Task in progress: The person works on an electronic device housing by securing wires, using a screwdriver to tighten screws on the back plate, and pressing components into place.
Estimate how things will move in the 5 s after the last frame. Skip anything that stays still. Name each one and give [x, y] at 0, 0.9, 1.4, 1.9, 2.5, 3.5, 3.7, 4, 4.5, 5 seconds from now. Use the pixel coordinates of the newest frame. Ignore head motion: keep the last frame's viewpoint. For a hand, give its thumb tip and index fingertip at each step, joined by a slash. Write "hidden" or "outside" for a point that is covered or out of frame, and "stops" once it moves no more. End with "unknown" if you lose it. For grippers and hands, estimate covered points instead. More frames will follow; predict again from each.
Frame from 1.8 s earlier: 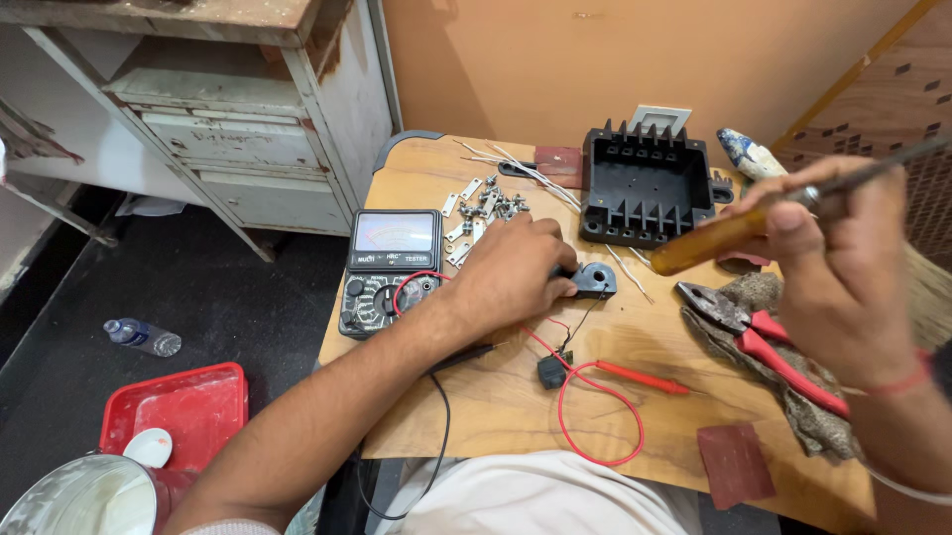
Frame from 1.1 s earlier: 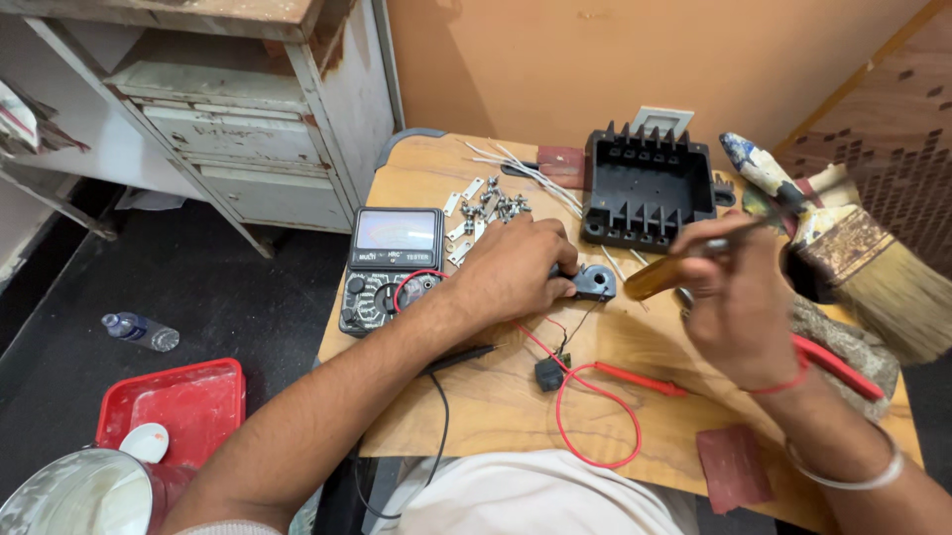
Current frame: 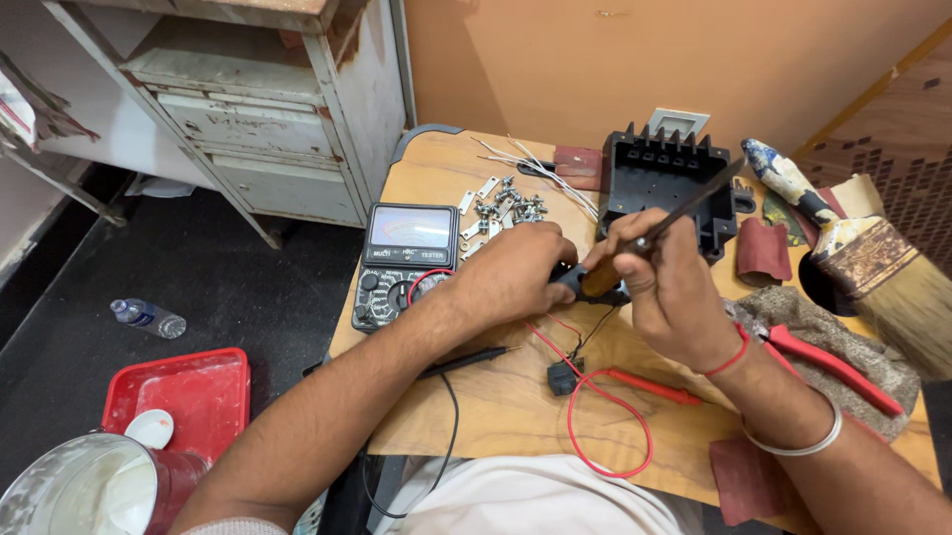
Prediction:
yellow-handled screwdriver: [643, 244] [712, 205] [795, 213] [731, 251] [795, 240] [725, 242] [766, 247] [676, 221] [640, 186] [649, 232]
black three-ring coil block: [586, 285] [588, 279] [589, 276] [612, 279] [608, 279] [594, 296] [576, 289] stops
left hand: [566, 302]/[566, 269] [570, 300]/[558, 266] [571, 294]/[557, 265] [605, 298]/[607, 273] [601, 298]/[599, 275] [592, 317]/[593, 284] [583, 260]/[592, 228] [509, 282]/[509, 251] [524, 297]/[506, 275] [524, 295]/[539, 260]
right hand: [618, 257]/[628, 236] [670, 230]/[685, 203] [753, 224]/[773, 219] [699, 260]/[735, 254] [766, 240]/[814, 236] [691, 244]/[723, 243] [744, 243]/[781, 254] [672, 213]/[710, 213] [608, 199]/[641, 191] [611, 242]/[643, 241]

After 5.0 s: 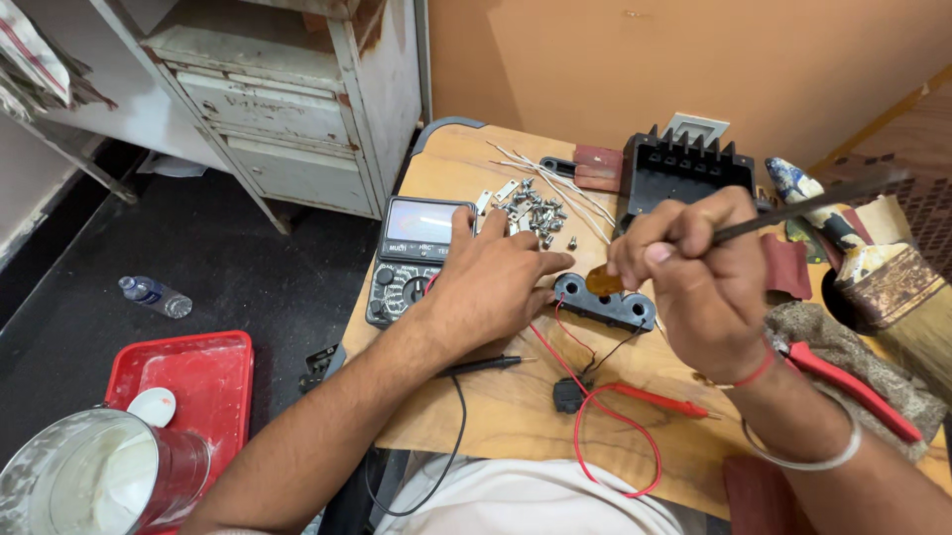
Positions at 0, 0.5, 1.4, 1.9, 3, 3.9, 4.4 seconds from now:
yellow-handled screwdriver: [692, 245] [663, 253] [651, 183] [683, 180] [761, 398] [766, 388] [866, 430]
black three-ring coil block: [604, 303] [611, 312] [612, 301] [616, 302] [648, 332] [709, 316] [704, 332]
small wired circuit board with relay: [571, 394] [571, 394] [571, 394] [571, 394] [571, 394] [648, 368] [647, 371]
left hand: [550, 300]/[567, 264] [555, 295]/[582, 276] [644, 424]/[618, 363] [632, 419]/[619, 354] [599, 320]/[620, 306] [642, 317]/[651, 303] [632, 350]/[644, 324]
right hand: [651, 253]/[685, 255] [639, 259]/[668, 250] [624, 205]/[654, 187] [648, 202]/[685, 194] [743, 419]/[739, 364] [723, 382]/[729, 350] [666, 370]/[701, 307]

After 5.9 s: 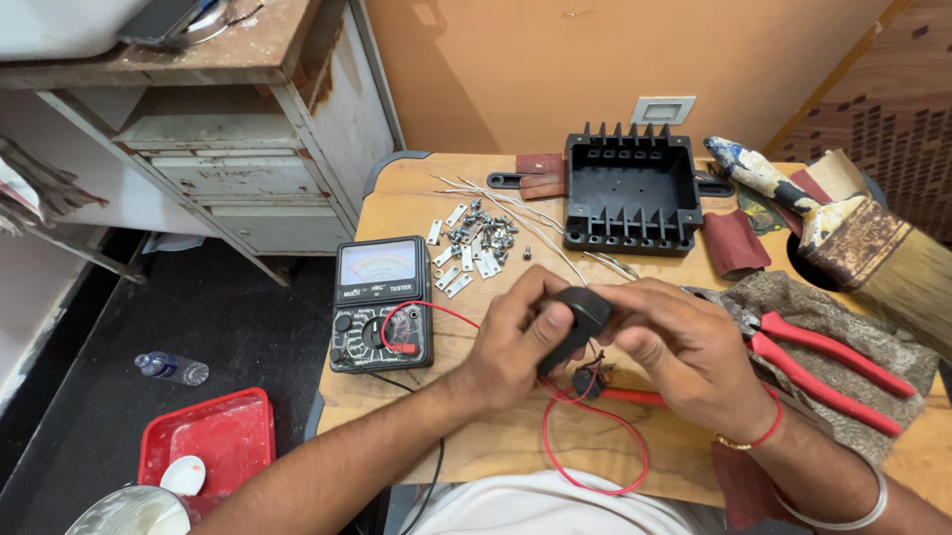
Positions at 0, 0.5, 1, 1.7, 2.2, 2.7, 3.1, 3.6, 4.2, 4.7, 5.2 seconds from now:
black three-ring coil block: [576, 322] [579, 313] [586, 326] [586, 302] [576, 309] [559, 307] [571, 306] [563, 327] [547, 312] stops
small wired circuit board with relay: [589, 380] [582, 392] [588, 393] [561, 394] [561, 394] [561, 395] [651, 302] [644, 303] [578, 296] [520, 255] [544, 268]
left hand: [563, 315]/[571, 315] [577, 315]/[578, 303] [590, 343]/[584, 312] [592, 288]/[568, 297] [582, 297]/[574, 271] [532, 357]/[539, 337] [563, 310]/[562, 288] [593, 356]/[590, 326] [583, 332]/[572, 286] [507, 261]/[526, 250] [523, 262]/[561, 268]
right hand: [613, 336]/[599, 294] [610, 335]/[599, 293] [612, 344]/[610, 315] [635, 306]/[627, 300] [619, 334]/[619, 321] [563, 427]/[560, 372] [665, 299]/[639, 276] [660, 309]/[634, 288] [661, 334]/[634, 301] [591, 355]/[596, 336] [597, 333]/[607, 319]

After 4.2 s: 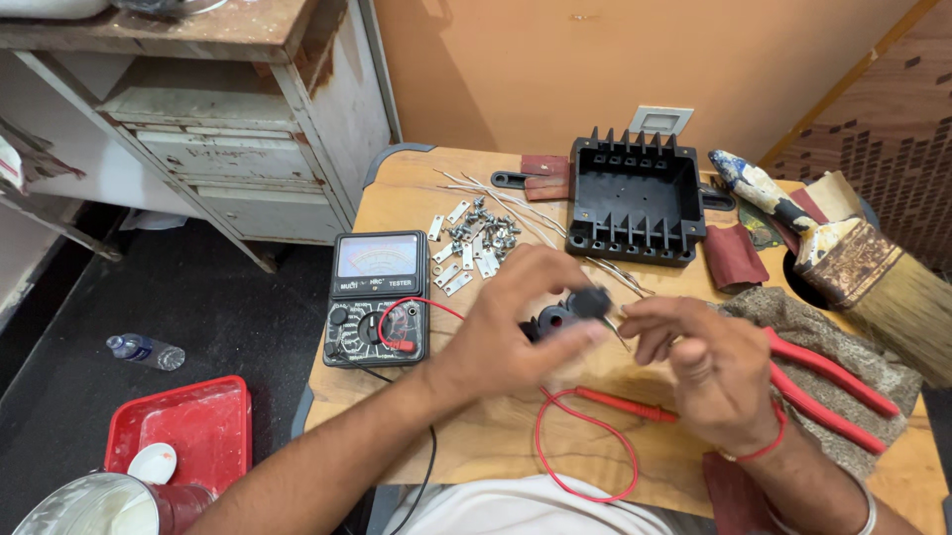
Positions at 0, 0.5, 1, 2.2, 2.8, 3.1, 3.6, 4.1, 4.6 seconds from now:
black three-ring coil block: [550, 321] [550, 321] [550, 321] [550, 321] [550, 321] [550, 321] [547, 327] [568, 332] [579, 342]
small wired circuit board with relay: [589, 303] [530, 258] [551, 273] [551, 308] [548, 300] [542, 299] [534, 306] [550, 308] [559, 306]
left hand: [592, 340]/[583, 293] [516, 264]/[536, 254] [531, 266]/[569, 274] [547, 317]/[555, 285] [529, 307]/[541, 278] [520, 305]/[539, 245] [509, 319]/[540, 268] [523, 316]/[542, 297] [601, 194]/[553, 200]
right hand: [672, 346]/[643, 311] [596, 364]/[602, 345] [604, 341]/[615, 328] [586, 382]/[601, 372] [725, 315]/[733, 299] [687, 358]/[693, 329] [596, 352]/[587, 291] [607, 354]/[596, 309] [607, 366]/[608, 321]

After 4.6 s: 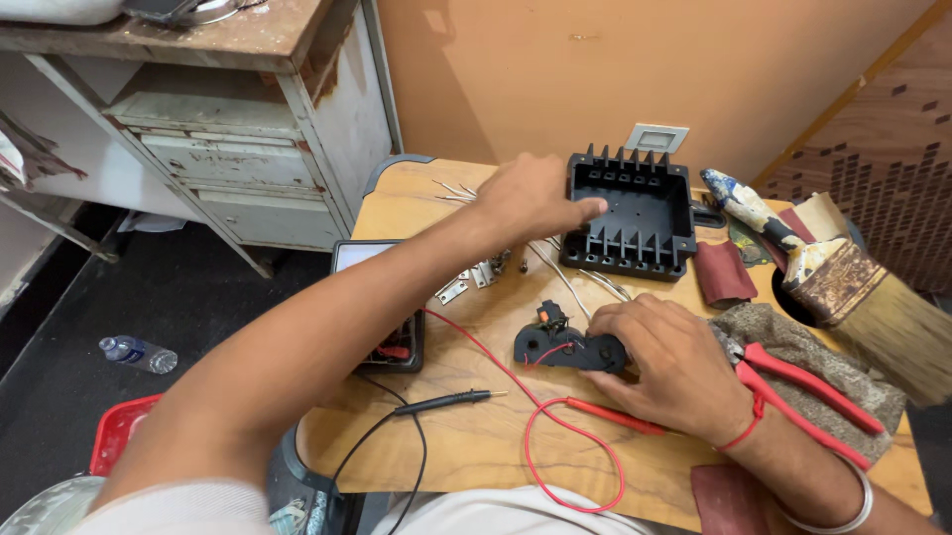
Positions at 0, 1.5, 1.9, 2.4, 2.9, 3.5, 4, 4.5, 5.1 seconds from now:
black three-ring coil block: [570, 349] [706, 275] [679, 255] [667, 208] [639, 144] [635, 192] [634, 196] [633, 203] [662, 190]
small wired circuit board with relay: [552, 315] [675, 341] [641, 332] [633, 294] [683, 279] hidden hidden hidden hidden
black finned plastic housing: [628, 214] [631, 230] [624, 237] [624, 237] [624, 237] [624, 237] [627, 233] [624, 233] [631, 217]
left hand: [597, 207]/[551, 211] [617, 189]/[604, 218] [657, 227]/[646, 209] [600, 170]/[618, 207] [594, 151]/[593, 144] [615, 199]/[618, 178] [579, 226]/[547, 221] [579, 224]/[550, 229] [625, 205]/[620, 220]
right hand: [596, 375]/[600, 331] [692, 310]/[773, 275] [684, 293]/[714, 256] [738, 282]/[709, 189] [667, 230]/[661, 207] [648, 219]/[641, 174] [648, 199]/[638, 181] [652, 209]/[642, 186] [676, 211]/[672, 186]

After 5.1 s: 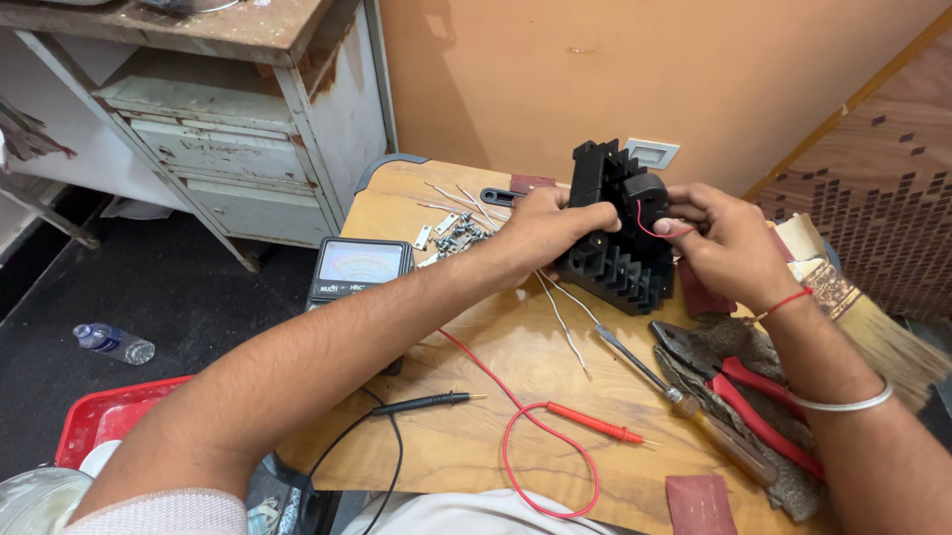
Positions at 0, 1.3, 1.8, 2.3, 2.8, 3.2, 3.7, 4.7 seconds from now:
black three-ring coil block: [649, 204] [748, 205] [718, 232] [705, 275] [701, 300] [676, 289] hidden hidden
black finned plastic housing: [616, 230] [638, 209] [632, 215] [669, 222] [692, 232] [691, 236] [723, 311] [772, 333]
left hand: [611, 218]/[607, 233] [609, 212]/[601, 222] [625, 254]/[604, 244] [648, 306]/[612, 266] [664, 341]/[635, 286] [642, 333]/[613, 298] [633, 390]/[597, 379] [679, 422]/[742, 390]
right hand: [662, 225]/[658, 200] [750, 220]/[736, 193] [720, 244]/[747, 212] [697, 260]/[749, 246] [689, 292]/[742, 272] [711, 275]/[723, 254] [717, 327]/[744, 310] [768, 337]/[706, 319]

